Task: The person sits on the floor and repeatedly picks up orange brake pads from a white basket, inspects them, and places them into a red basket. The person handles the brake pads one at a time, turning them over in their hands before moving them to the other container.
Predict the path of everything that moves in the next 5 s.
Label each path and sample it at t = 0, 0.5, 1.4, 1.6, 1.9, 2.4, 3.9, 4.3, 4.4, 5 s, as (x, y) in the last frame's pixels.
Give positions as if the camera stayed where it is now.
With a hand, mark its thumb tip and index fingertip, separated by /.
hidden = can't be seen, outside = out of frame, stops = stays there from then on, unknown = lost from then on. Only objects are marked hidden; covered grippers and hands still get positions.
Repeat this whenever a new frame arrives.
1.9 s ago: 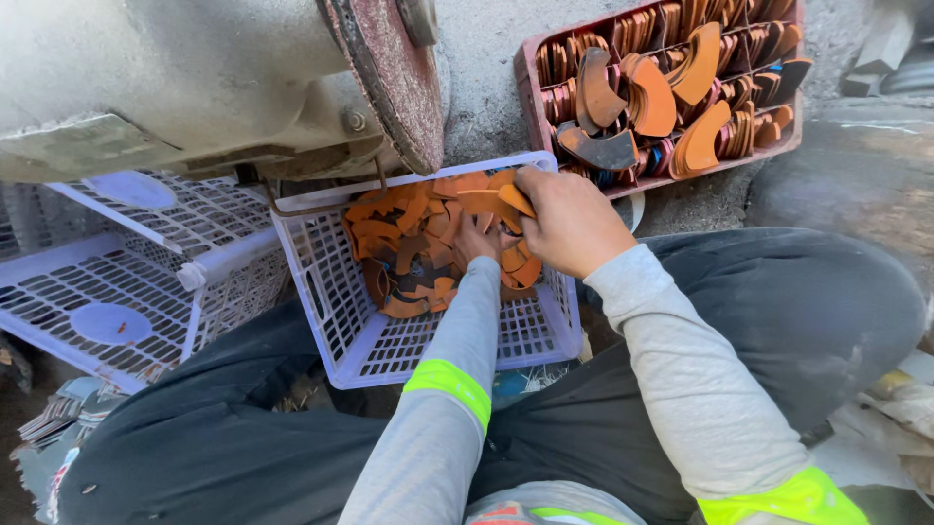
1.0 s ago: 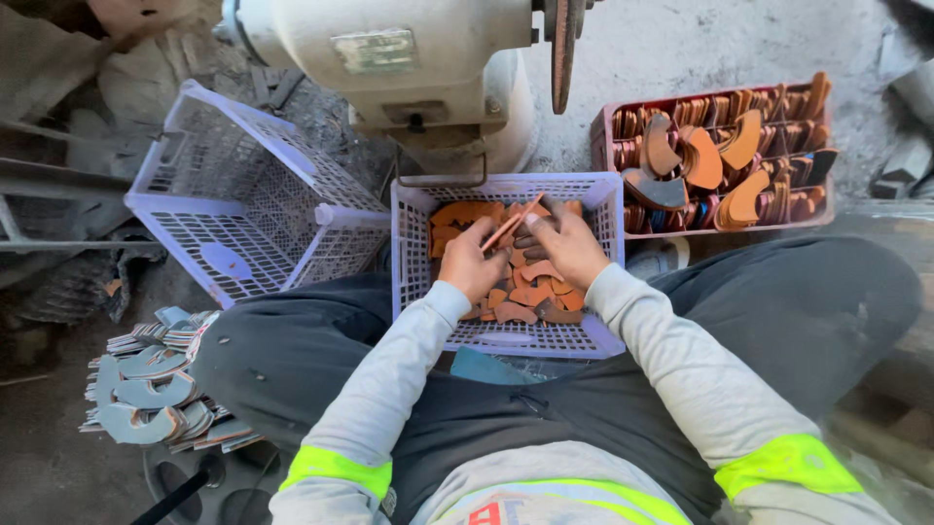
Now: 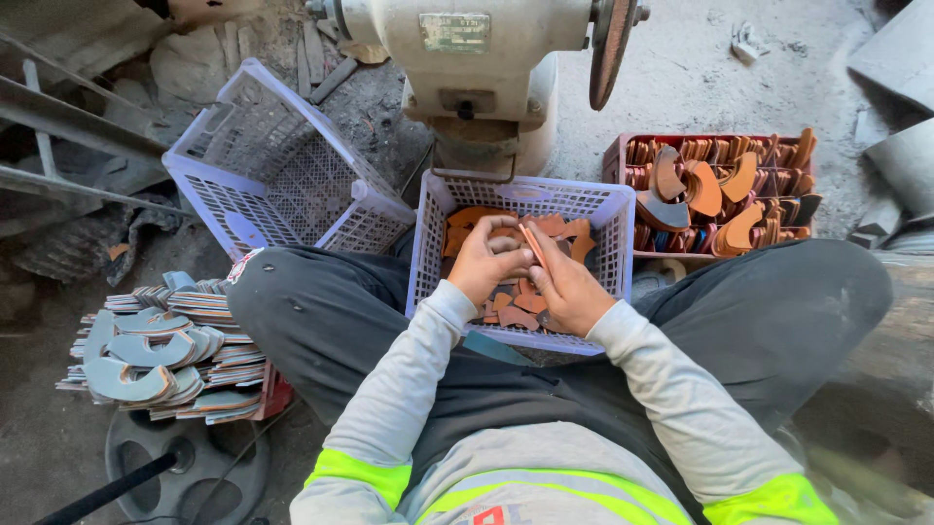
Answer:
small stack of curved orange brake pads: (534, 246) (517, 243) (511, 250) (510, 240) (523, 237) (533, 231) (529, 229) (511, 227) (506, 224) (511, 230)
left hand: (524, 251)/(521, 225) (507, 223)/(509, 203) (498, 226)/(518, 198) (499, 217)/(508, 193) (502, 212)/(503, 201) (505, 212)/(517, 203) (499, 204)/(516, 206) (488, 202)/(496, 186) (481, 198)/(491, 181) (489, 199)/(506, 181)
right hand: (534, 269)/(531, 223) (525, 292)/(523, 227) (508, 299)/(521, 242) (518, 280)/(525, 237) (531, 254)/(538, 245) (541, 237)/(547, 226) (549, 234)/(559, 219) (523, 256)/(525, 228) (521, 258)/(521, 227) (519, 275)/(518, 233)

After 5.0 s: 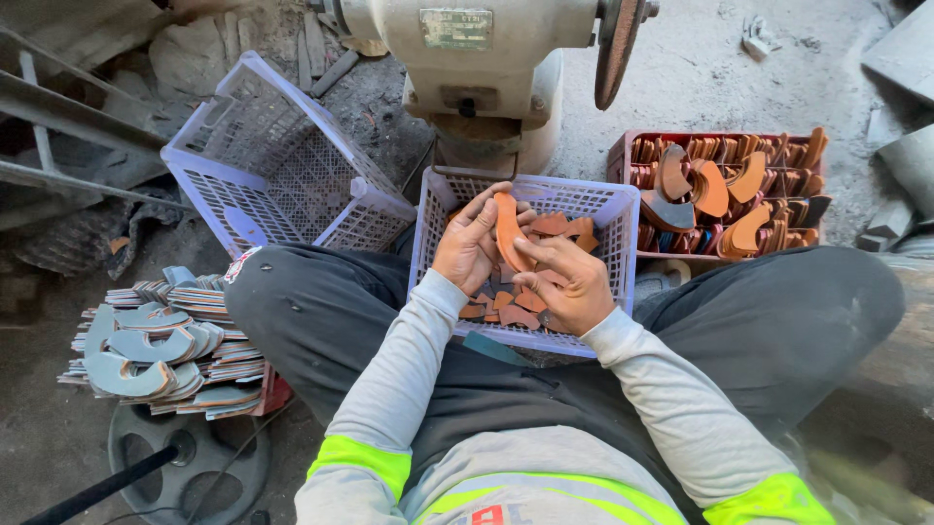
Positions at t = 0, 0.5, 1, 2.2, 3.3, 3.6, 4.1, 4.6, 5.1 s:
small stack of curved orange brake pads: (509, 233) (522, 225) (511, 232) (657, 188) (751, 238) stops
left hand: (489, 201)/(507, 183) (532, 241)/(524, 181) (506, 216)/(510, 200) (548, 251)/(543, 226) (528, 242)/(524, 221) (502, 229)/(496, 208) (487, 239)/(481, 220) (491, 299)/(498, 295) (515, 316)/(518, 309)
right hand: (517, 279)/(517, 237) (528, 269)/(531, 238) (548, 244)/(523, 232) (642, 205)/(659, 206) (735, 211)/(779, 198) (671, 180)/(682, 190) (558, 278)/(571, 279) (540, 270)/(550, 268) (563, 257)/(567, 263)

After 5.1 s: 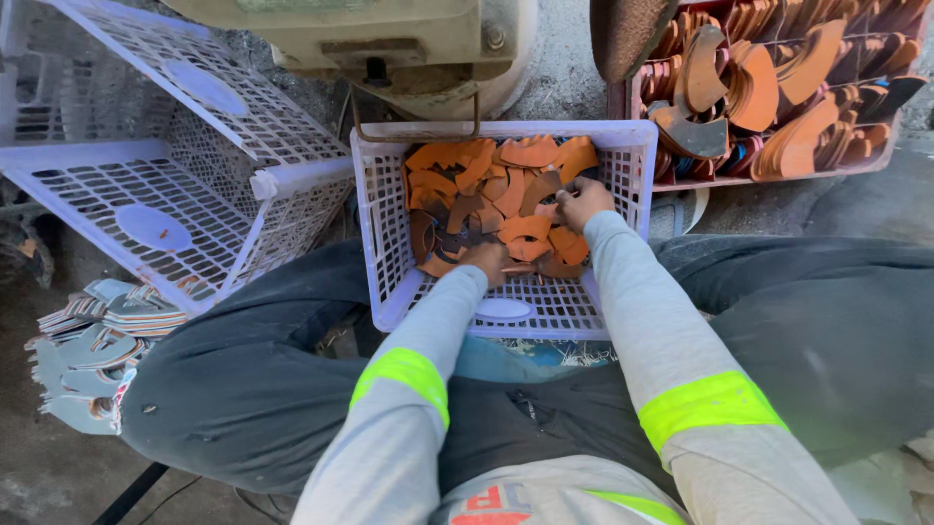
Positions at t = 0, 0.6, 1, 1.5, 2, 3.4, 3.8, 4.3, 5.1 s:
small stack of orange and black brake pads: hidden (558, 182) (580, 161) (659, 175) (648, 166) (518, 269) (493, 248) (485, 250) (460, 245)
left hand: (501, 264)/(504, 254) (469, 271)/(452, 250) (510, 264)/(515, 250) (512, 255)/(509, 243) (525, 212)/(537, 194) (456, 254)/(461, 241) (482, 227)/(479, 193) (453, 212)/(469, 175) (450, 224)/(456, 187)
right hand: (554, 190)/(559, 193) (560, 198)/(567, 185) (583, 178)/(583, 162) (670, 195)/(674, 178) (664, 184)/(664, 160) (544, 298)/(529, 265) (505, 294)/(491, 242) (497, 310)/(491, 247) (557, 184)/(553, 172)

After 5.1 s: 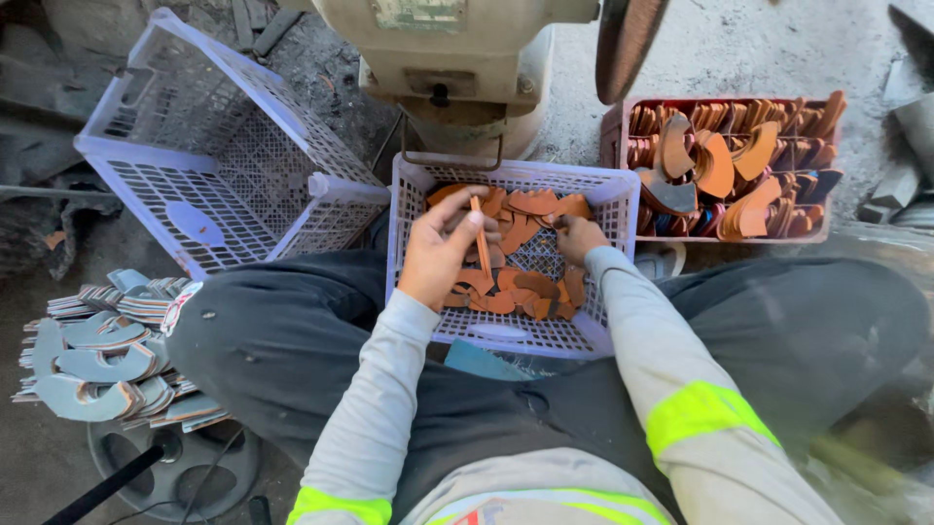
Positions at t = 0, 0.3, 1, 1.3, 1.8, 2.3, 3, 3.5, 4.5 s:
small stack of orange and black brake pads: (482, 238) (474, 234) (467, 232) (465, 232) (467, 232) (476, 231) (489, 236) (484, 237) (499, 219)
left hand: (477, 217)/(483, 192) (478, 223)/(482, 198) (471, 221)/(469, 197) (471, 222)/(468, 198) (468, 218)/(464, 198) (457, 210)/(459, 203) (473, 209)/(485, 197) (471, 207)/(489, 184) (484, 192)/(494, 180)
right hand: (555, 225)/(551, 217) (539, 258)/(551, 216) (531, 252)/(538, 233) (500, 256)/(512, 268) (533, 239)/(547, 232) (535, 228)/(548, 220) (530, 237)/(532, 216) (484, 275)/(492, 228) (504, 242)/(507, 216)

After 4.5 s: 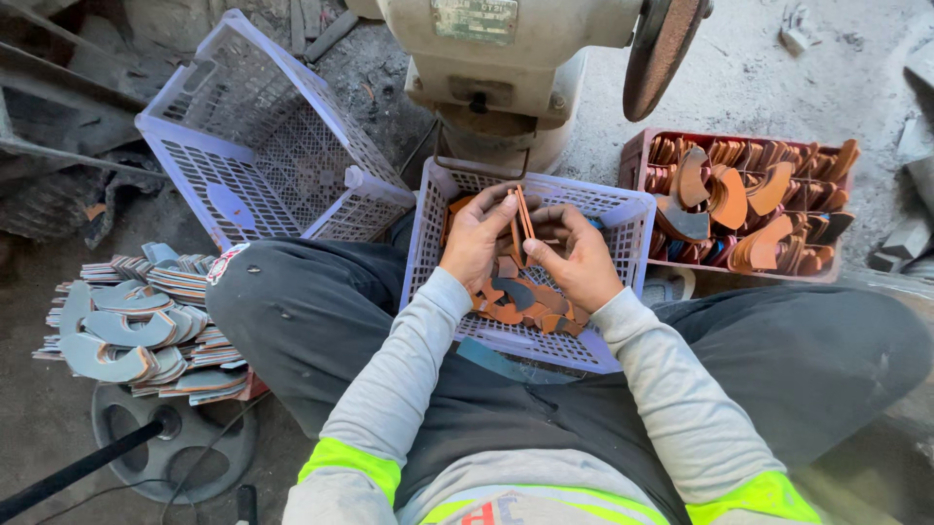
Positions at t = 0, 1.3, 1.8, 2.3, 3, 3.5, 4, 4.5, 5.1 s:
small stack of orange and black brake pads: (521, 225) (484, 227) (495, 235) (520, 231) (524, 230) (535, 226) (542, 219) (511, 224) (519, 218)
pale pinkish-orange brake pad: hidden hidden hidden hidden (507, 247) (492, 221) (497, 248) (489, 253) (491, 257)
left hand: (510, 198)/(519, 188) (482, 204)/(483, 196) (493, 207)/(495, 198) (507, 203)/(514, 194) (507, 204)/(517, 191) (514, 205)/(520, 198) (511, 203)/(513, 202) (492, 190)/(507, 176) (505, 195)/(520, 174)
right hand: (524, 245)/(529, 222) (537, 261)/(553, 248) (556, 233)/(554, 220) (528, 264)/(537, 239) (535, 263)/(541, 247) (552, 246)/(555, 231) (569, 214)/(576, 215) (517, 259)/(523, 224) (526, 257)/(540, 240)

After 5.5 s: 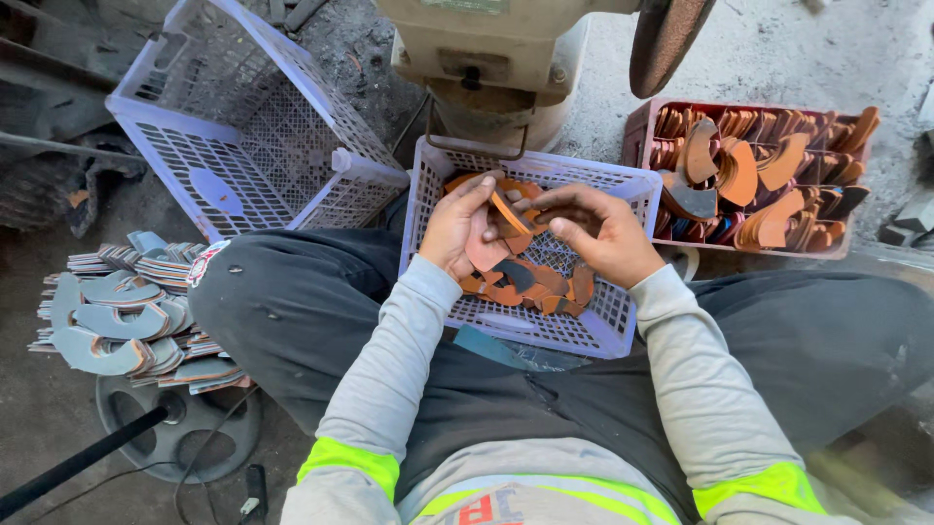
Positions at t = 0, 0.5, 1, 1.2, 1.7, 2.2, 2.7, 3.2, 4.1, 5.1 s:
small stack of orange and black brake pads: (511, 213) (514, 220) (539, 199) (554, 191) (589, 185) (607, 193) (603, 195) (618, 189) (790, 208) (791, 182)
pale pinkish-orange brake pad: (485, 246) (493, 253) hidden hidden hidden hidden hidden (532, 282) (501, 233) hidden
left hand: (485, 178)/(499, 174) (495, 183)/(513, 178) (556, 212)/(519, 156) (539, 196)/(528, 160) (553, 212)/(548, 202) (561, 225)/(560, 207) (569, 226)/(561, 221) (537, 211)/(558, 219) (522, 181)/(528, 180) (518, 226)/(513, 221)
right hand: (554, 226)/(541, 202) (533, 249)/(527, 222) (544, 211)/(555, 199) (558, 205)/(568, 196) (583, 194)/(587, 170) (648, 147)/(595, 180) (639, 150)/(597, 189) (585, 209)/(585, 162) (774, 209)/(808, 206) (506, 275)/(507, 242)

